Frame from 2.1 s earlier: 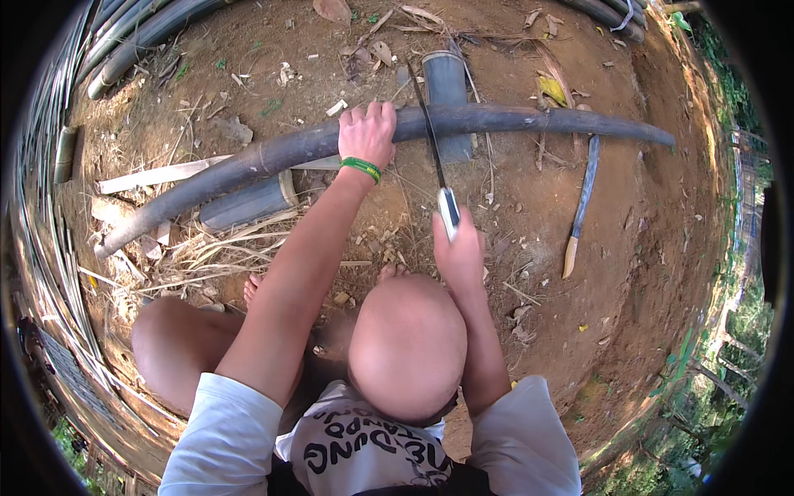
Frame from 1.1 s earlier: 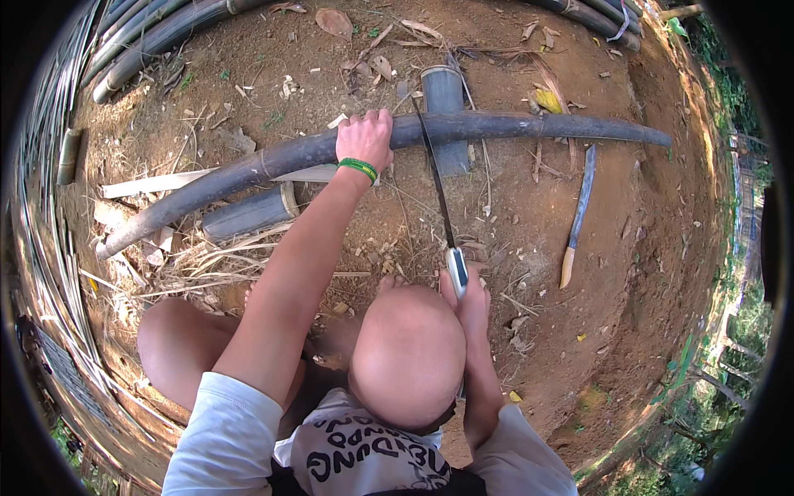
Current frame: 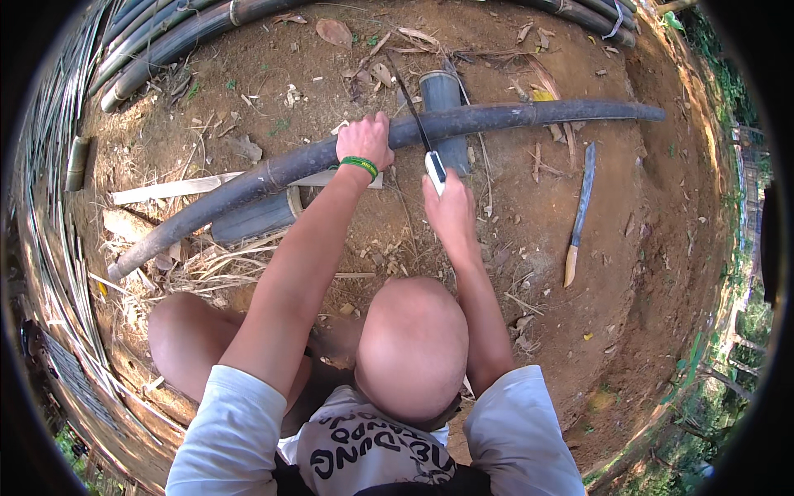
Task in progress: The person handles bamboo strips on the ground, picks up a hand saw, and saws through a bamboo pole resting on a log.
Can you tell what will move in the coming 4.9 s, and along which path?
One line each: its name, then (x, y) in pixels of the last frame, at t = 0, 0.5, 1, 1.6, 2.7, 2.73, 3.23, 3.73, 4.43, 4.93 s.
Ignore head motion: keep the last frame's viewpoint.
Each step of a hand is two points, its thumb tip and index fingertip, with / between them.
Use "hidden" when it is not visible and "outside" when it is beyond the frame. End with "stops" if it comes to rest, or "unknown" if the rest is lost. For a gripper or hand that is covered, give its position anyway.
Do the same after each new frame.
hand saw with white and black handle: (429, 151) (427, 136) (444, 217) (453, 240) (452, 246) (453, 247) (444, 221) (426, 155) (432, 189) (423, 152)
right hand: (428, 185)/(439, 187) (424, 166)/(435, 171) (441, 241)/(452, 238) (447, 260)/(457, 257) (446, 266)/(456, 263) (447, 268)/(457, 264) (441, 245)/(452, 247) (425, 187)/(436, 190) (430, 216)/(440, 218) (421, 179)/(434, 182)

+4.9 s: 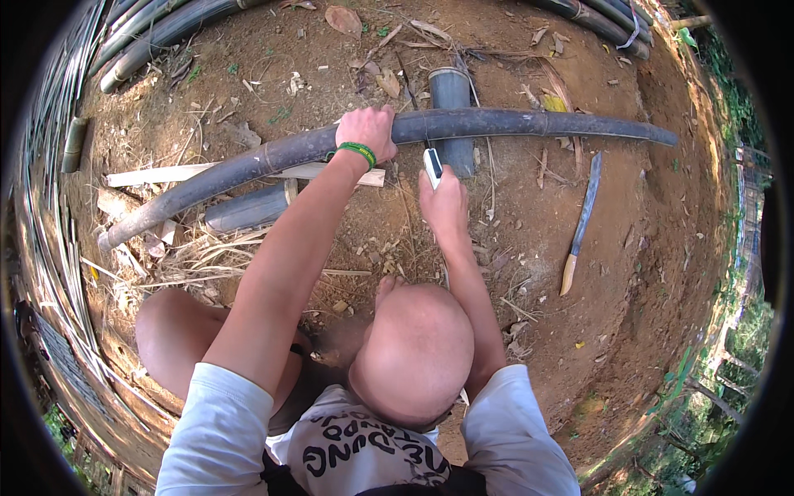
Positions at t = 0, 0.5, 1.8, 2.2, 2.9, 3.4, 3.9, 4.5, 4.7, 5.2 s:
hand saw with white and black handle: (428, 149) (429, 177) (426, 152) (441, 229) (427, 182) (434, 222) (442, 237) (445, 244) (428, 164) (434, 210)
right hand: (425, 177)/(437, 181) (429, 205)/(441, 206) (422, 180)/(435, 183) (434, 248)/(446, 249) (426, 208)/(438, 211) (428, 238)/(440, 238) (435, 256)/(446, 256) (435, 264)/(447, 264) (424, 192)/(436, 196) (428, 232)/(440, 232)

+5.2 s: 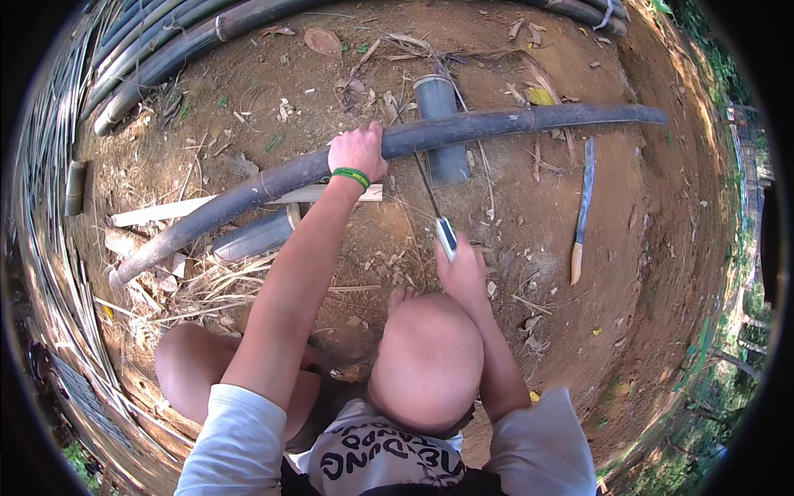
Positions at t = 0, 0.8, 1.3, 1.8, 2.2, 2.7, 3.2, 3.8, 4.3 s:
hand saw with white and black handle: (439, 217) (415, 165) (411, 147) (431, 207) (424, 188) (436, 231) (443, 241) (466, 278) (455, 288)
long dark bamboo pole: (393, 141) (382, 128) (385, 136) (386, 133) (389, 145) (390, 141) (387, 129) (391, 140) (395, 176)
left hand: (376, 156)/(371, 138) (374, 154)/(361, 128) (375, 161)/(365, 134) (370, 153)/(364, 125) (383, 168)/(372, 140) (377, 156)/(369, 133) (373, 154)/(365, 124) (375, 162)/(371, 127) (380, 200)/(373, 167)
right hand: (437, 240)/(449, 238) (416, 197)/(429, 196) (411, 175)/(423, 176) (429, 231)/(440, 229) (425, 214)/(437, 214) (432, 256)/(444, 255) (439, 265)/(449, 261) (454, 298)/(465, 286) (450, 310)/(461, 301)

